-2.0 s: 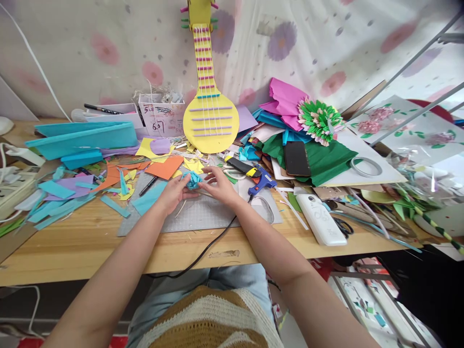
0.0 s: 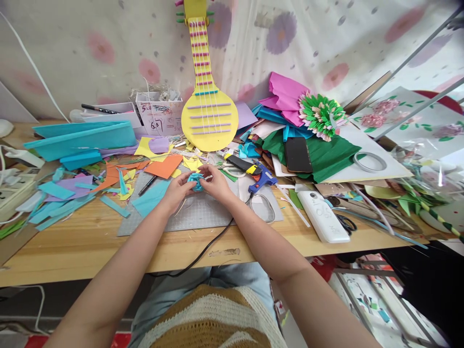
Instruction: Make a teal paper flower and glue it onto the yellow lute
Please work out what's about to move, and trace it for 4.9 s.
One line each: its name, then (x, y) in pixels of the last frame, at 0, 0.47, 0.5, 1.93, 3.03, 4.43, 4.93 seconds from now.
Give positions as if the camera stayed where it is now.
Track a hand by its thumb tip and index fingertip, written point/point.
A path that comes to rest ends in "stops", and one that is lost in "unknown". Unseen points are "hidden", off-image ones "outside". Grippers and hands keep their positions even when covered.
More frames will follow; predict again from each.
teal paper flower: (196, 182) (193, 181) (193, 181) hidden (158, 138) (166, 168) (163, 169)
yellow paper lute: (207, 102) (207, 102) (207, 102) (207, 102) (215, 79) (187, 159) (184, 161)
wooden skewer: hidden (209, 194) (209, 194) (232, 205) stops
right hand: (201, 181)/(197, 171) (205, 183)/(199, 168) (206, 182)/(200, 167) (231, 156)/(233, 149) (244, 106)/(244, 110) (221, 153)/(222, 157) (218, 155)/(219, 159)

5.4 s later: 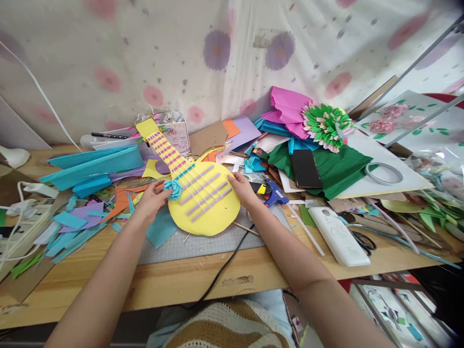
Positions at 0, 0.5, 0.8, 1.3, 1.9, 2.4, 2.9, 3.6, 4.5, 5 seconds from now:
teal paper flower: (173, 189) (173, 189) (174, 190) (171, 189) (172, 190) (173, 189) (152, 183) (147, 188) (150, 191) (155, 192)
yellow paper lute: (192, 182) (193, 182) (193, 183) (192, 180) (192, 180) (193, 181) (194, 180) (194, 180) (210, 160) (213, 117)
left hand: (176, 190)/(166, 180) (175, 190)/(166, 181) (176, 190)/(166, 181) (173, 189)/(164, 182) (174, 190)/(167, 181) (176, 189)/(168, 180) (156, 185)/(147, 177) (111, 189)/(136, 188) (124, 188)/(143, 186) (145, 187)/(150, 187)
right hand: (227, 176)/(227, 178) (228, 176)/(228, 178) (228, 176)/(228, 178) (230, 175)/(229, 176) (229, 175)/(228, 177) (227, 175)/(228, 169) (244, 172)/(247, 165) (244, 176)/(247, 171) (248, 161)/(251, 160) (244, 139)/(243, 137)

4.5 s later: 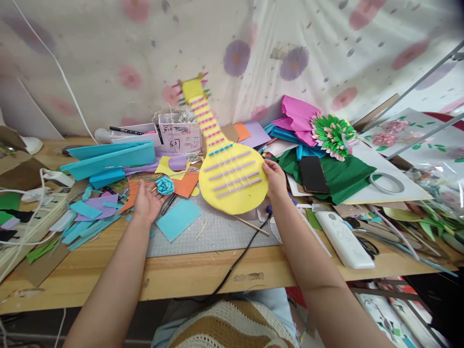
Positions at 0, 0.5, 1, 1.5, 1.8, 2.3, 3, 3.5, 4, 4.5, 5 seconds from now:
teal paper flower: (165, 186) (170, 186) (165, 190) (167, 184) (170, 186) (177, 185) (191, 196) (184, 196) (185, 196) (179, 193) (184, 194)
yellow paper lute: (225, 159) (229, 119) (220, 130) stops
blue hot glue gun: (285, 196) (285, 196) (285, 196) (285, 196) (285, 196) (279, 194) (282, 189) (281, 188) (282, 168) (233, 188) (222, 198)
left hand: (140, 180)/(158, 181) (161, 181)/(165, 182) (176, 196)/(162, 180) (156, 181)/(173, 177) (157, 180)/(178, 179) (166, 180)/(184, 181) (177, 183)/(188, 184) (170, 186)/(186, 186) (196, 200)/(180, 178) (182, 189)/(176, 182) (173, 187)/(187, 187)
right hand: (262, 163)/(263, 162) (256, 142)/(255, 140) (246, 147)/(248, 143) (247, 164)/(248, 156) (252, 186)/(250, 187) (272, 200)/(287, 188) (278, 194)/(290, 183) (276, 192)/(286, 192) (269, 182)/(276, 177) (224, 197)/(227, 196) (216, 205)/(217, 205)

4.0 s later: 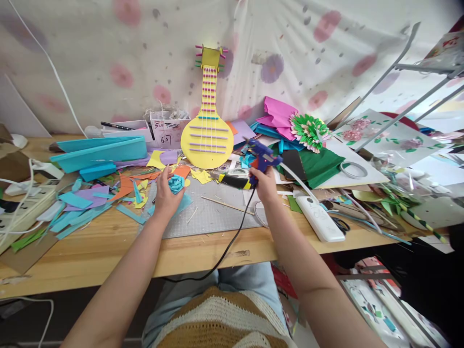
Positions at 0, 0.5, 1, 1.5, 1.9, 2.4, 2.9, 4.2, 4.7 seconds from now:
blue hot glue gun: (262, 155) (220, 174) (211, 183) (206, 185) stops
left hand: (186, 187)/(171, 166) (173, 177)/(167, 171) (164, 177)/(177, 176) (168, 178)/(182, 177) (169, 177)/(181, 178) (170, 177)/(181, 177) stops
right hand: (252, 169)/(258, 165) (212, 182)/(215, 183) (205, 190)/(207, 192) (201, 192)/(201, 189) stops

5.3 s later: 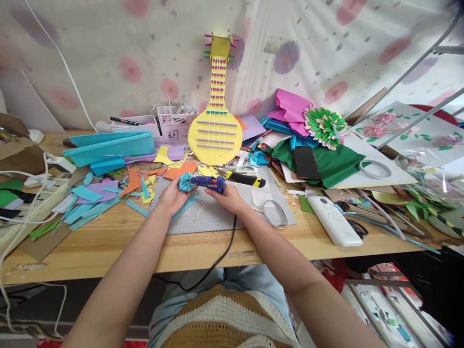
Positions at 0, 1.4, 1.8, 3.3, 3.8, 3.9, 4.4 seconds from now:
teal paper flower: (186, 183) (184, 181) (185, 181) (180, 180) (174, 178) stops
blue hot glue gun: (211, 183) (212, 185) (210, 185) (267, 156) (273, 169) stops
left hand: (180, 176)/(188, 174) (176, 175)/(185, 173) (178, 175)/(185, 174) (171, 174)/(180, 173) (164, 171)/(172, 170) stops
right hand: (205, 190)/(206, 186) (207, 194)/(206, 189) (205, 193)/(205, 190) (260, 164)/(262, 166) (267, 174)/(273, 175) (266, 175)/(273, 174) (254, 185)/(260, 190)

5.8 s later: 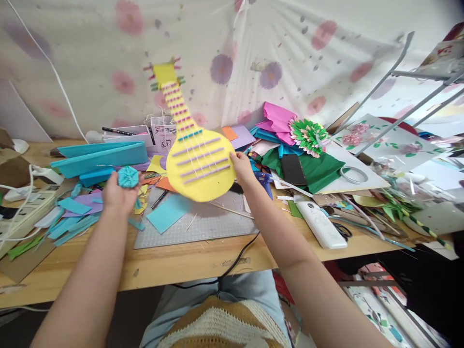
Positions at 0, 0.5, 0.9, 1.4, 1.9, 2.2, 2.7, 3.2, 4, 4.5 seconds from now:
teal paper flower: (128, 177) (159, 181) (166, 182) (168, 184) stops
yellow paper lute: (193, 145) (187, 184) stops
left hand: (116, 173)/(129, 170) (168, 188)/(161, 166) (173, 189)/(166, 167) (175, 191)/(172, 170) (177, 191)/(172, 169) (163, 187)/(155, 174) (167, 191)/(158, 176) (166, 189)/(157, 176) (166, 188)/(157, 178) (154, 180)/(152, 177)
right hand: (229, 153)/(227, 157) (221, 179)/(219, 182) (215, 173)/(213, 168) (176, 180)/(174, 175) (176, 182)/(174, 178) (178, 183)/(174, 177) (173, 187)/(171, 178) (175, 187)/(174, 179) (176, 186)/(174, 181) (173, 187)/(170, 180)

